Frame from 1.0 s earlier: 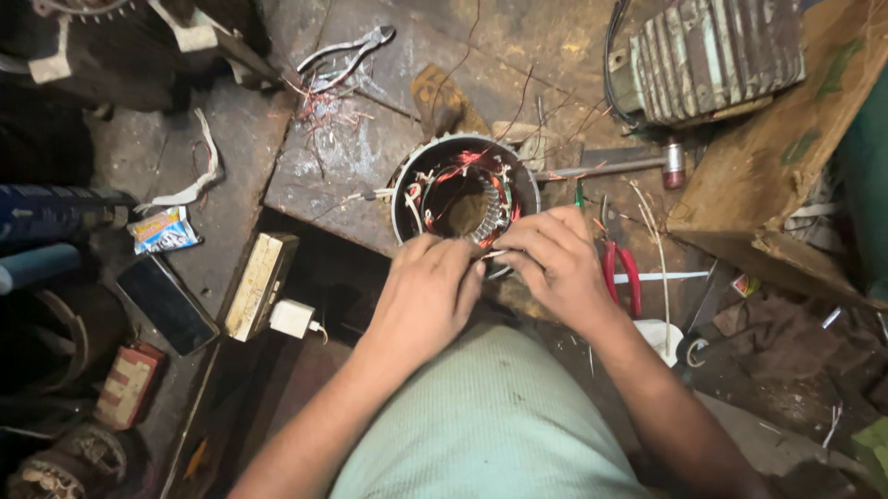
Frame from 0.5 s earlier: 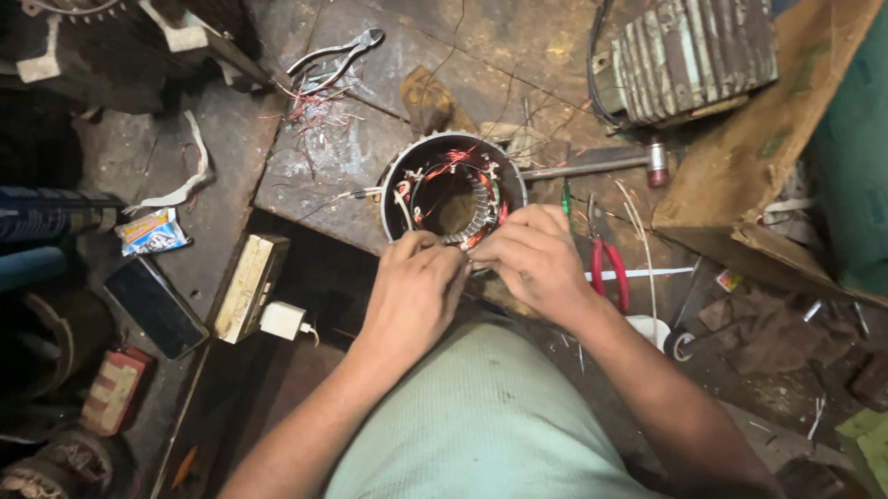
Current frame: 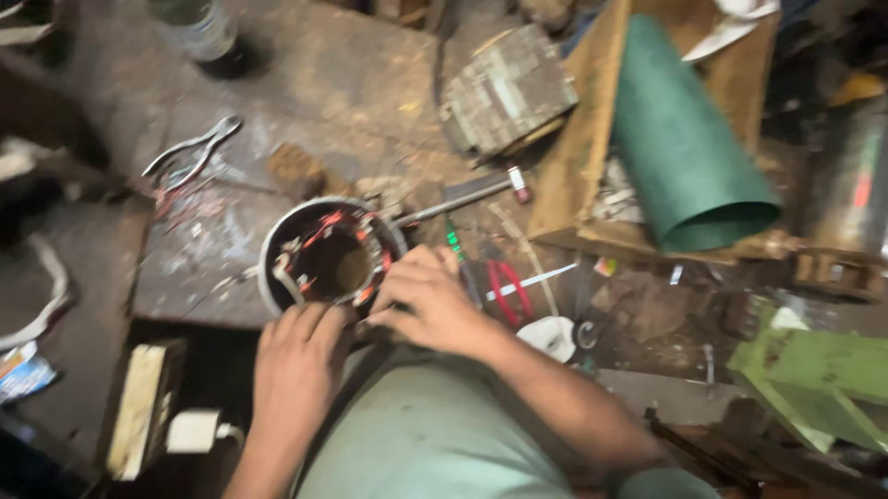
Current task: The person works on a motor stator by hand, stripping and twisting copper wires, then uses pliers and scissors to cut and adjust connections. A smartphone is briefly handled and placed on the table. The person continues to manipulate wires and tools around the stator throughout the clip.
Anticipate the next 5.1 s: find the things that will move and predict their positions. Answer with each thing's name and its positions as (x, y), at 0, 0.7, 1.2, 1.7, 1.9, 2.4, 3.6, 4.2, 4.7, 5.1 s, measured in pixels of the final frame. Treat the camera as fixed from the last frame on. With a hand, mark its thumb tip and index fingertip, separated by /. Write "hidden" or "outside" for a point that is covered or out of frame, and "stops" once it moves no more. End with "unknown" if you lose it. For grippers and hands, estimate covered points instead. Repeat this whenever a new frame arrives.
white-sleeved copper lead wire: (375, 307) (384, 299) (381, 303) (381, 303) (382, 304) (379, 303) (389, 278) (396, 267) (393, 266) (388, 268)
left hand: (348, 337)/(346, 321) (359, 319)/(361, 297) (357, 323)/(361, 306) (363, 321)/(362, 305) (361, 325)/(364, 314) (370, 326)/(362, 301) (377, 309)/(377, 287) (382, 296)/(376, 283) (385, 299)/(384, 283) (375, 300)/(369, 286)
right hand: (372, 325)/(382, 313) (398, 297)/(393, 285) (403, 294)/(394, 289) (400, 296)/(394, 291) (401, 295)/(394, 292) (400, 295)/(393, 290) (405, 276)/(396, 263) (415, 262)/(406, 254) (408, 271)/(399, 254) (403, 265)/(397, 253)

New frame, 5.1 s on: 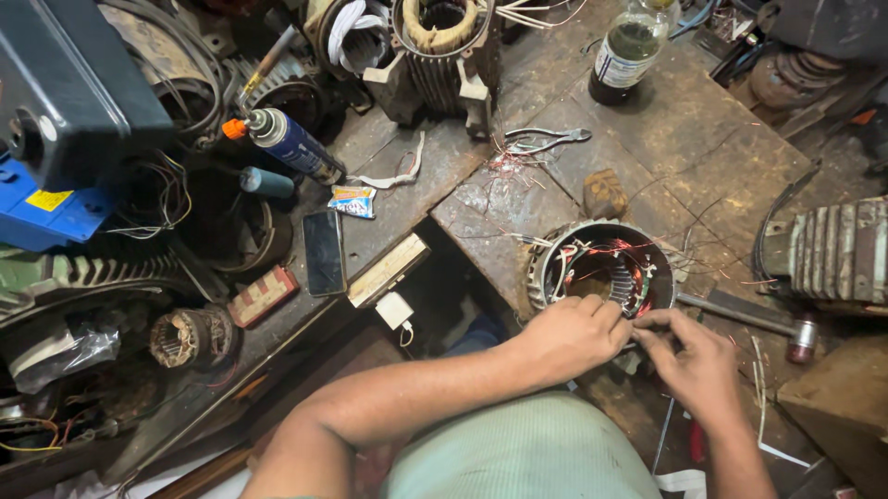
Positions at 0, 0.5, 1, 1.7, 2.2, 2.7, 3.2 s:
white-sleeved copper lead wire: (633, 326) (621, 334) (620, 338) (628, 343) (628, 351) (632, 354) hidden
left hand: (608, 342)/(612, 328) (592, 348)/(595, 331) (589, 340)/(599, 331) (583, 335)/(596, 334) (630, 342)/(638, 338) (646, 346)/(649, 340) (631, 349)/(653, 346)
right hand: (642, 334)/(644, 320) (642, 345)/(644, 330) (654, 350)/(644, 333) (658, 366)/(664, 360) (615, 358)/(636, 372) (621, 360)/(644, 359) (624, 375)/(654, 385)

